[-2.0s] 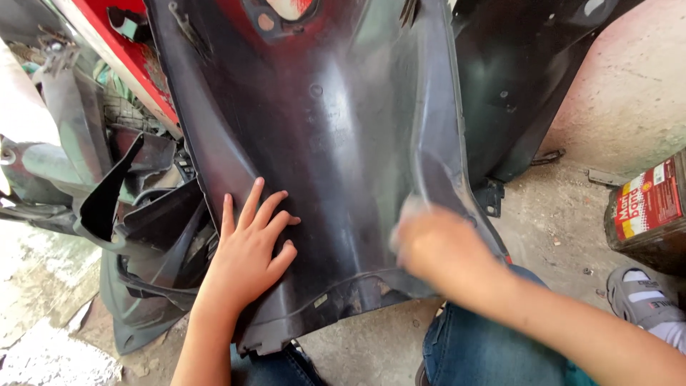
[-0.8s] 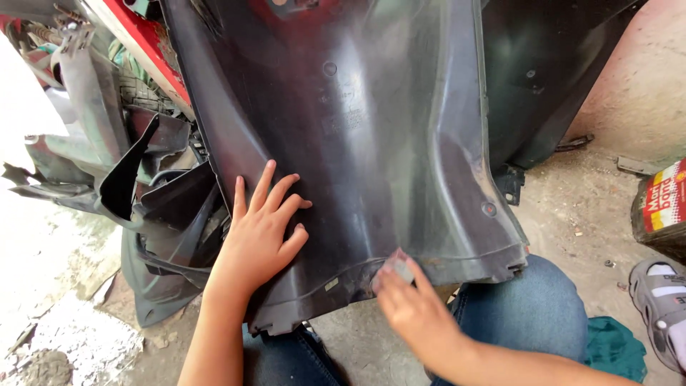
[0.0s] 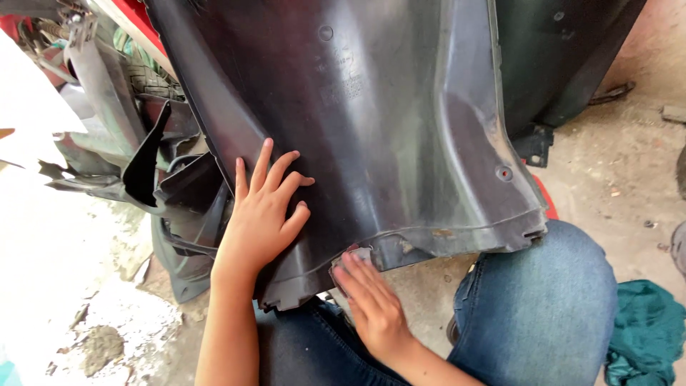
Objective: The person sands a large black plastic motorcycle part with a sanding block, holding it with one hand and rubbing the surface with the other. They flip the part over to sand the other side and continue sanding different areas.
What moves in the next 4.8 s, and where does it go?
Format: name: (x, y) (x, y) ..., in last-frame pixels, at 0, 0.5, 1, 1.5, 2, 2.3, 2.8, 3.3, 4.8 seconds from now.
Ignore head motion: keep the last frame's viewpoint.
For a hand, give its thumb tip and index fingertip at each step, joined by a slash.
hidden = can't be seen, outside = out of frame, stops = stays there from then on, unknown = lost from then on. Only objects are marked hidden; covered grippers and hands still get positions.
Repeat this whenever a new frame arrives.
large black plastic motorcycle panel: (345, 113) (353, 116) (353, 117) (350, 115) (348, 110) (354, 96) (338, 67) (330, 71) (319, 88)
folded piece of sandpaper: (356, 264) (365, 256) (352, 259) (351, 255) (359, 267) (361, 267) (352, 165) (348, 193) (327, 196)
left hand: (301, 206)/(306, 185) (308, 207)/(314, 185) (307, 209)/(313, 186) (306, 211)/(311, 186) (282, 184)/(227, 134) (263, 190)/(270, 188) (248, 118)/(248, 130) (242, 131)/(247, 123) (274, 143)/(237, 135)
right hand: (350, 294)/(342, 267) (356, 275)/(351, 251) (360, 279)/(352, 251) (354, 271)/(348, 245) (363, 287)/(367, 263) (358, 273)/(367, 262) (380, 192)/(366, 162) (372, 217)/(357, 191) (336, 209)/(328, 189)

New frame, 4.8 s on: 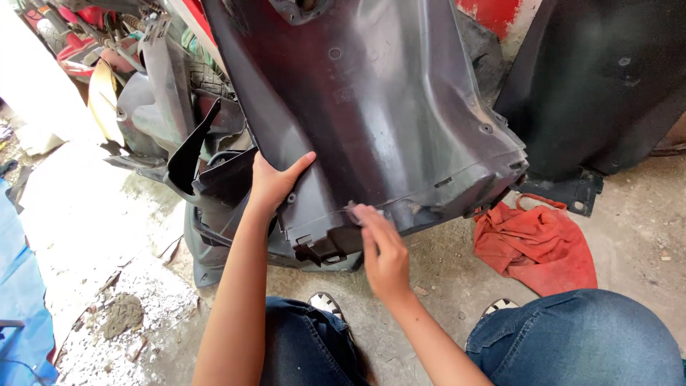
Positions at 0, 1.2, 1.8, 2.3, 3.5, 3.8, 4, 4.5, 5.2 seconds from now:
folded piece of sandpaper: (357, 213) (351, 239) (351, 225) (333, 242) (360, 229) (364, 231) (342, 249) (368, 241) (370, 248)
left hand: (312, 156)/(279, 145) (310, 147)/(282, 149) (311, 146)/(287, 146) (312, 149)/(287, 147) (312, 144)/(289, 144) (311, 144)/(288, 147) (309, 145)/(295, 142) stops
right hand: (364, 227)/(359, 207) (331, 253)/(342, 238) (336, 238)/(347, 222) (323, 254)/(329, 242) (360, 240)/(357, 225) (362, 240)/(360, 225) (344, 258)/(338, 247) (367, 246)/(363, 236) (379, 256)/(369, 244)

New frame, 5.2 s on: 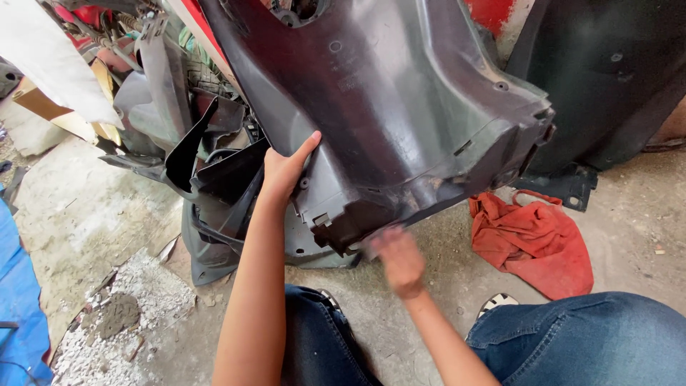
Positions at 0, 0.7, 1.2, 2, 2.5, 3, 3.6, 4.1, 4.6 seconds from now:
folded piece of sandpaper: (377, 241) (408, 221) (396, 227) (427, 214) (449, 205) (406, 211) (443, 204) (451, 205) (487, 186)
left hand: (317, 135)/(301, 134) (316, 132)/(302, 132) (317, 132)/(301, 132) (315, 136)/(299, 140) (316, 137)/(301, 140) (316, 137)/(298, 138) (316, 139)/(300, 140) (313, 140)/(298, 144) (316, 139)/(291, 153)
right hand: (385, 250)/(376, 238) (399, 236)/(406, 219) (380, 239)/(391, 227) (407, 224)/(417, 211) (415, 218)/(425, 204) (395, 225)/(401, 208) (419, 221)/(430, 210) (433, 218)/(445, 208) (459, 203)/(480, 190)

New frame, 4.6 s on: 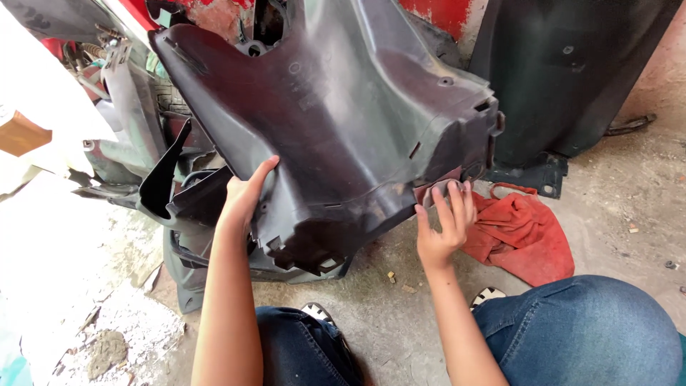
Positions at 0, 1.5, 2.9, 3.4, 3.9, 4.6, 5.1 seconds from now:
large black plastic motorcycle panel: (327, 119) (322, 125) (315, 131) (310, 125) (299, 136) (301, 143) (287, 148)
folded piece of sandpaper: (437, 188) (430, 186) (507, 165) (452, 149) (425, 146) (422, 163) (434, 163)
left hand: (271, 161)/(252, 176) (270, 166)/(253, 173) (271, 173)/(252, 167) (272, 176)/(243, 166) (268, 198)/(232, 180) (256, 202)/(226, 182) (231, 212)/(211, 191)
right hand: (415, 207)/(431, 192) (416, 202)/(436, 186) (499, 163)/(509, 153) (473, 124)/(435, 141) (405, 147)/(402, 149) (399, 167)/(413, 161) (409, 160)/(412, 165)

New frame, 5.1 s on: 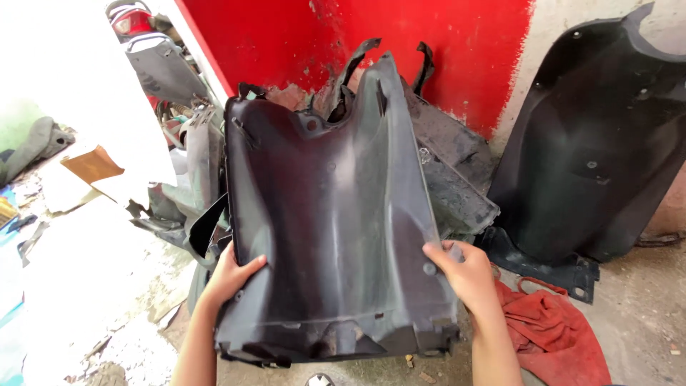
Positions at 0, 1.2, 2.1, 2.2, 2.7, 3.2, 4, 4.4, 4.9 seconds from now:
large black plastic motorcycle panel: (327, 214) (348, 240) (343, 236) (340, 233) (335, 240) (346, 226) (340, 210) stops
folded piece of sandpaper: (454, 253) (468, 286) (487, 315) (494, 309) (362, 237) (331, 204) (322, 205) (318, 212) (303, 202)
left hand: (264, 259)/(251, 237) (311, 334)/(290, 305) (239, 218)/(250, 226) (238, 217)/(248, 226) (242, 211)/(251, 220) (248, 208)/(254, 219) (279, 192)/(258, 173) stops
right hand: (433, 247)/(434, 251) (461, 292)/(457, 284) (485, 292)/(485, 298) (500, 285)/(494, 301) (346, 212)/(355, 214) (330, 198)/(329, 186) (324, 222)/(317, 198) (322, 226)/(312, 203) (302, 215)/(300, 192)

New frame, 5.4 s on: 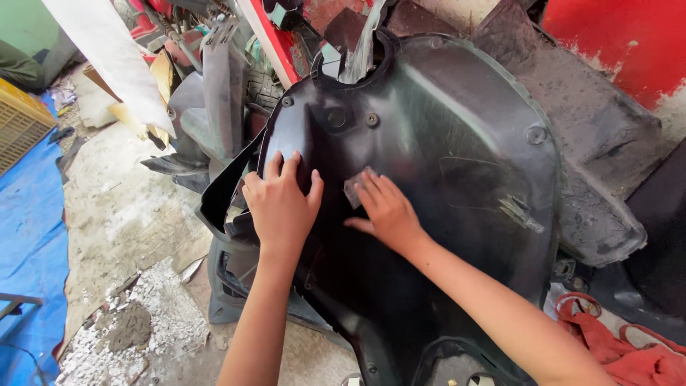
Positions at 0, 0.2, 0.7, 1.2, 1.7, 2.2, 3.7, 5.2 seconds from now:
folded piece of sandpaper: (356, 190) (354, 199) (345, 199) (349, 162) (329, 189) (345, 166) (335, 188) (346, 202)
right hand: (352, 216)/(360, 182) (372, 214)/(358, 191) (356, 207)/(346, 189) (357, 189)/(346, 161) (346, 207)/(336, 176) (350, 193)/(345, 162) (356, 208)/(344, 177) (338, 205)/(358, 179)

